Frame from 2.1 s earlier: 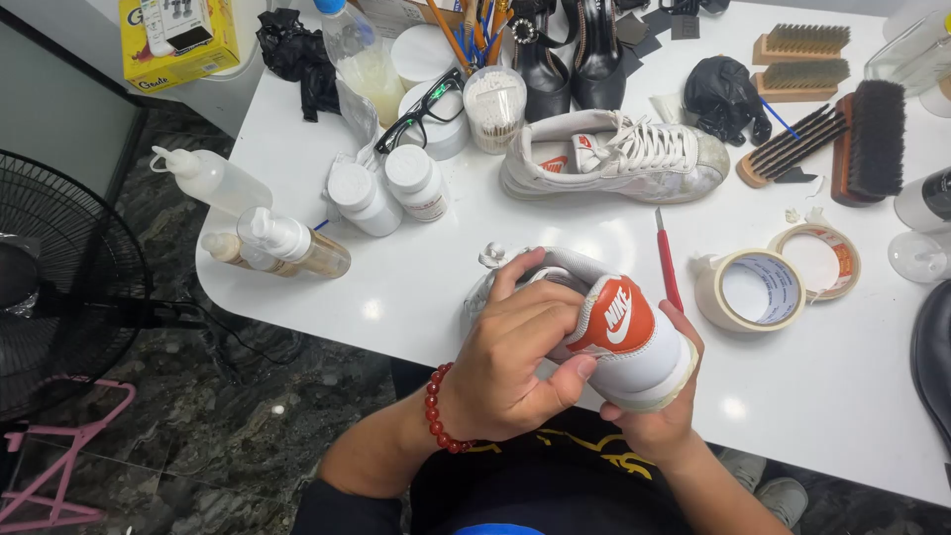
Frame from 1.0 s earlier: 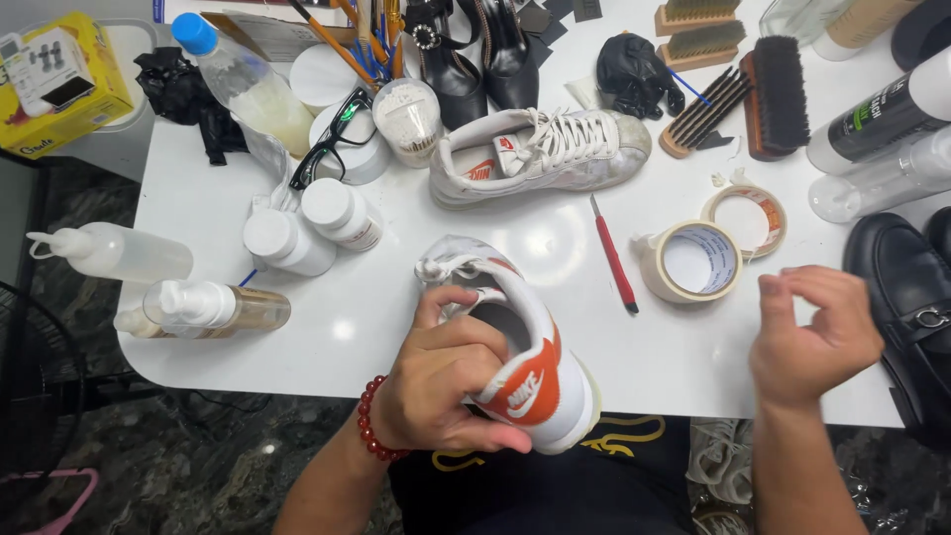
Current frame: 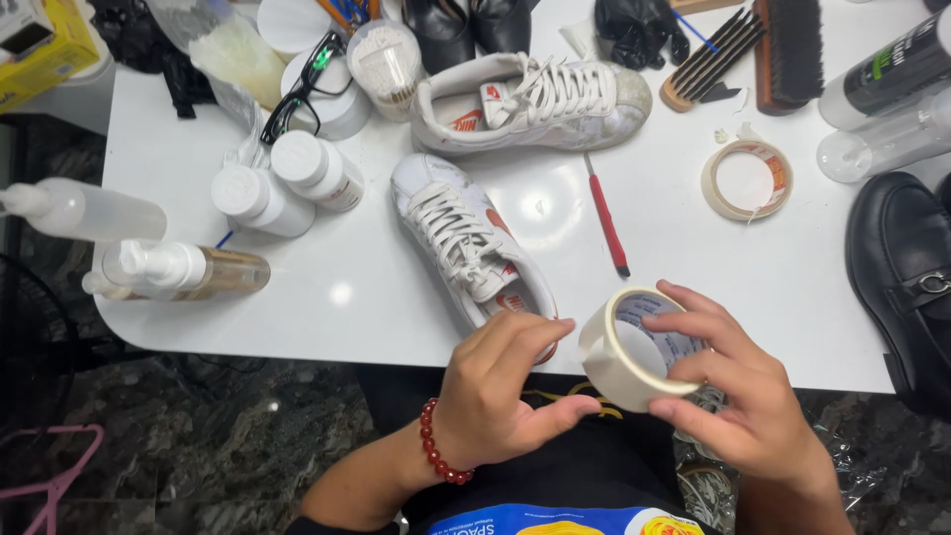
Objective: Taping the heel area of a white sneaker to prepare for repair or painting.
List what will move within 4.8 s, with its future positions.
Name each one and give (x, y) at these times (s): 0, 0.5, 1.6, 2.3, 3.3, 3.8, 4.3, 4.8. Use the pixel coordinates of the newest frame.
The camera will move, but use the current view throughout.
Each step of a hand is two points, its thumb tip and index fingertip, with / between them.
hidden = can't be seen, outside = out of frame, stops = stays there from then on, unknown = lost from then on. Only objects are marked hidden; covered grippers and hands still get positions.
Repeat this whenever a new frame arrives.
wide masking tape roll with blue-printed core: (642, 348) (604, 428) (595, 415) (614, 394) (651, 296) (636, 277) stops
strip of masking tape: hidden hidden (540, 402) (542, 391) (551, 348) stops
left hand: (598, 407)/(568, 326) (570, 458)/(554, 422) (535, 406)/(510, 378) (512, 388)/(482, 395) (509, 360)/(503, 355) (510, 354)/(500, 350) stops
right hand: (653, 410)/(673, 394) (625, 495)/(630, 464) (640, 437)/(604, 411) (642, 421)/(604, 391) (611, 339)/(607, 300) (602, 327)/(629, 307) (598, 316)/(640, 305) (599, 323)/(637, 308)

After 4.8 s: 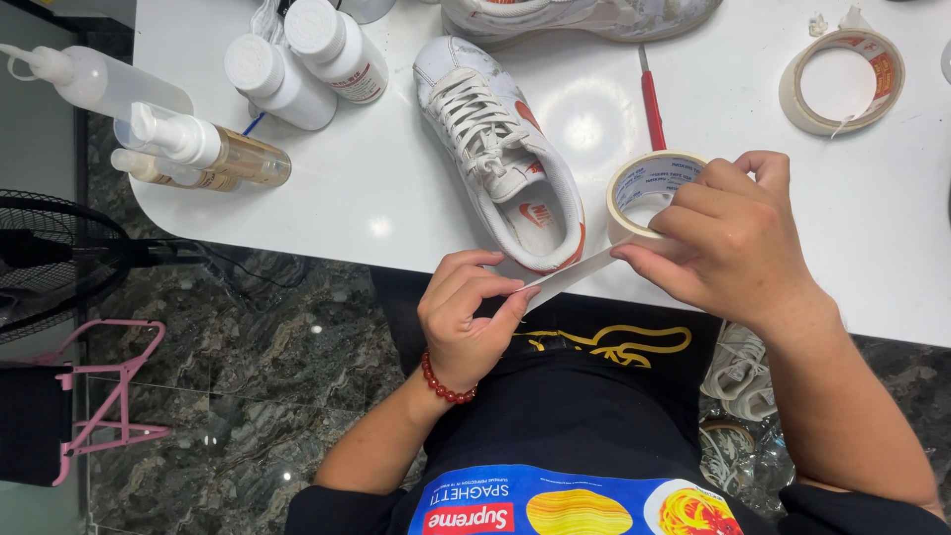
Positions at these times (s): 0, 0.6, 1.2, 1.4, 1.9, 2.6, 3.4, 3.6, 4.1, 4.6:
white sneaker with orange swoosh: (499, 153) (499, 153) (499, 153) (504, 138) (523, 162) (505, 222) (493, 219) (498, 219) (485, 212) (540, 162)
wide masking tape roll with blue-printed core: (660, 202) (656, 185) (663, 168) (670, 167) (696, 90) hidden hidden hidden hidden hidden
strip of masking tape: (568, 275) (563, 270) (581, 250) (593, 245) (582, 175) (522, 208) (514, 207) (520, 206) (547, 194) outside
left hand: (529, 285)/(514, 284) (528, 271)/(511, 269) (554, 275)/(529, 214) (613, 274)/(588, 202) (555, 208)/(540, 186) (466, 241)/(485, 220) (456, 254)/(468, 220) (459, 250)/(466, 224) (428, 229)/(454, 224) (441, 150)/(503, 133)
right hand: (621, 256)/(666, 241) (621, 237)/(672, 224) (620, 229)/(679, 206) (629, 227)/(689, 208) (643, 162)/(665, 86) (601, 196)/(577, 129) (598, 182)/(608, 128) (594, 172)/(601, 112) (687, 177)/(691, 98) (726, 140)/(727, 66)

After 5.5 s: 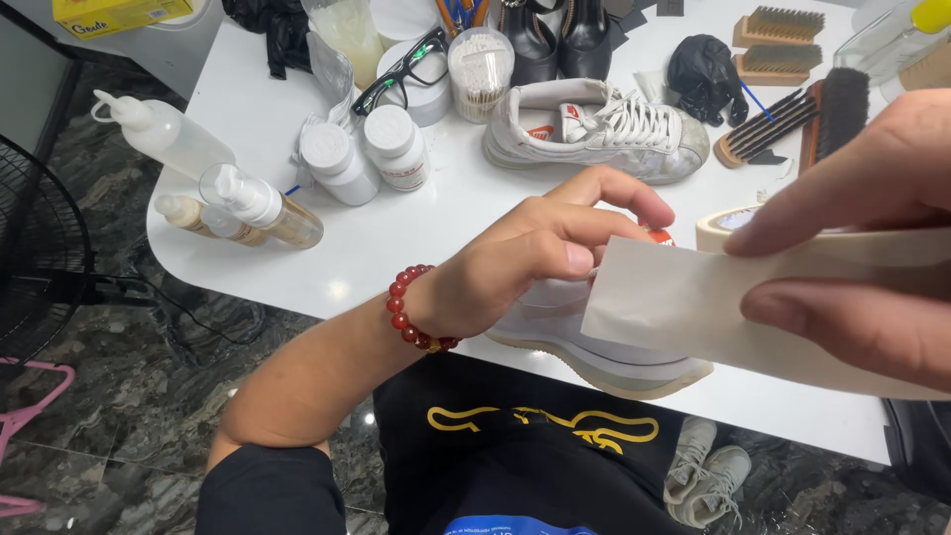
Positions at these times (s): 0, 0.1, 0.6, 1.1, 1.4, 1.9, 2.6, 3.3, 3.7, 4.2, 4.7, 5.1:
white sneaker with orange swoosh: (580, 320) (583, 320) (616, 318) (616, 304) (614, 305) (598, 294) (566, 275) (580, 274) (583, 275) (579, 304) (518, 298) (534, 313)
wide masking tape roll with blue-printed core: (736, 230) (727, 231) hidden hidden hidden (699, 211) (704, 266) (677, 238) (689, 234) (680, 285) (600, 276) (601, 306)
strip of masking tape: (684, 302) (674, 301) (631, 271) (609, 269) (610, 279) (626, 289) (620, 338) (603, 306) (606, 309) (603, 350) (549, 347) (511, 333)
left hand: (574, 260)/(648, 268) (574, 271)/(645, 286) (563, 285)/(552, 313) (560, 279)/(527, 291) (552, 295)/(520, 306) (554, 303)/(523, 308) (554, 344)/(520, 339) (550, 304)/(497, 280) (552, 315)/(513, 269) (568, 325)/(538, 302) (518, 365)/(525, 279) (503, 365)/(490, 276)
right hand: (763, 303)/(748, 252) (747, 314)/(734, 241) (709, 238)/(717, 199) (667, 218)/(682, 184) (666, 229)/(678, 202) (685, 268)/(684, 226) (697, 322)/(687, 281) (668, 273)/(659, 240) (682, 277)/(675, 235) (675, 331)/(662, 295) (614, 350)/(575, 307) (567, 336)/(546, 299)

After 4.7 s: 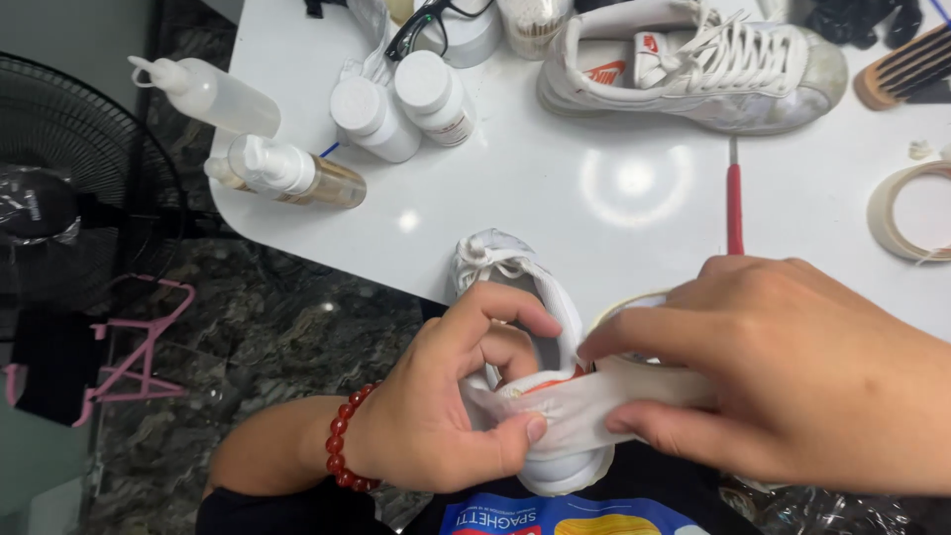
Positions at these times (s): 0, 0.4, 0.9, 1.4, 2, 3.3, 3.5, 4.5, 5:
white sneaker with orange swoosh: (535, 349) (547, 378) (519, 370) (503, 369) (505, 362) (508, 360) (505, 360) (502, 367) (494, 372)
wide masking tape roll with blue-printed core: (639, 330) (637, 365) (634, 411) (632, 457) (633, 458) (637, 465) (637, 460) (601, 362) (615, 353)
strip of masking tape: (565, 412) (520, 397) (492, 410) (480, 421) (482, 414) (496, 447) (495, 452) (485, 444) (473, 422)
left hand: (527, 429)/(546, 326) (506, 433)/(498, 337) (497, 437)/(492, 315) (482, 445)/(477, 376) (496, 431)/(477, 384) (506, 438)/(475, 400) (509, 428)/(487, 392) (495, 398)/(468, 370) (497, 418)/(457, 358)
right hand: (643, 425)/(604, 362) (585, 407)/(571, 348) (564, 421)/(592, 371) (541, 416)/(567, 397) (544, 404)/(585, 395) (554, 412)/(583, 403) (547, 424)/(568, 410) (579, 446)/(567, 429) (577, 450)/(554, 421)

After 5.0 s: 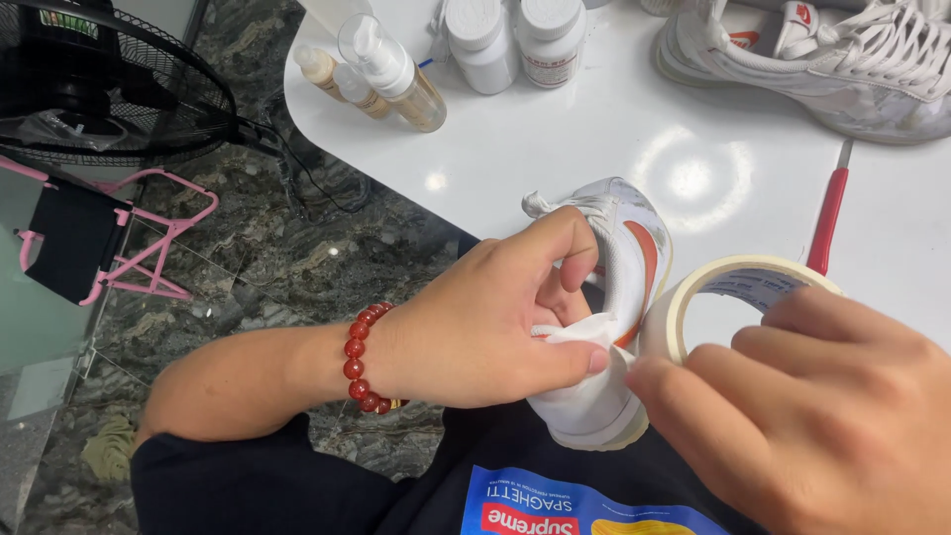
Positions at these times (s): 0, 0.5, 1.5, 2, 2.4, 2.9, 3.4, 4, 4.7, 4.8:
white sneaker with orange swoosh: (606, 309) (616, 302) (885, 347) (809, 313) (760, 253) (745, 249) (740, 242) (759, 239) (767, 236) (768, 237)
wide masking tape roll with blue-printed core: (740, 320) (837, 347) outside outside stops
strip of masking tape: (572, 357) (557, 341) (813, 318) (757, 363) (705, 354) (688, 356) (686, 342) (711, 341) (719, 336) (721, 336)
left hand: (600, 359)/(567, 287) (582, 325)/(558, 265) (803, 364)/(784, 259) (777, 328)/(745, 269) (739, 381)/(697, 315) (712, 307)/(681, 289) (715, 371)/(681, 306) (737, 389)/(704, 299) (737, 397)/(707, 315) (735, 396)/(711, 312)
right hand: (677, 412)/(662, 375) (837, 412)/(859, 383) (940, 296)/outside (737, 398)/outside (712, 392)/(790, 397) (726, 378)/(773, 389) (726, 374)/(767, 386) (740, 390)/(800, 374) (710, 367)/(837, 354) (708, 363)/(845, 354)

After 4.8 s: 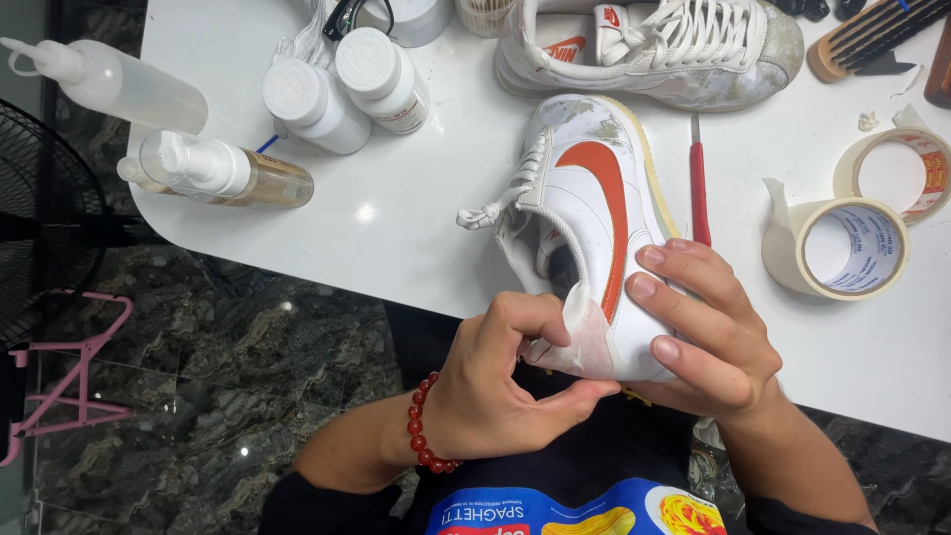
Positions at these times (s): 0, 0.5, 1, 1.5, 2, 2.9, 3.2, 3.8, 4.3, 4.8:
white sneaker with orange swoosh: (590, 238) (584, 239) (585, 257) (575, 264) (567, 264) (575, 281) (583, 277) (569, 267) (573, 259) (573, 253)
strip of masking tape: (575, 342) (565, 337) (588, 345) (590, 340) (569, 352) (586, 374) (582, 376) (583, 392) (591, 383) (606, 381)
left hand: (605, 391)/(555, 326) (596, 382)/(538, 316) (610, 395)/(559, 315) (573, 340)/(536, 333) (566, 336)/(541, 298) (572, 415)/(547, 360) (567, 418)/(542, 362) (587, 433)/(556, 377) (576, 393)/(543, 357) (602, 398)/(562, 369)
right hand: (580, 365)/(663, 340) (579, 359)/(658, 332) (576, 363)/(684, 323) (559, 367)/(668, 339) (555, 359)/(639, 351) (565, 394)/(637, 359) (568, 395)/(630, 370) (584, 383)/(604, 363) (624, 420)/(646, 370) (635, 381)/(663, 352)

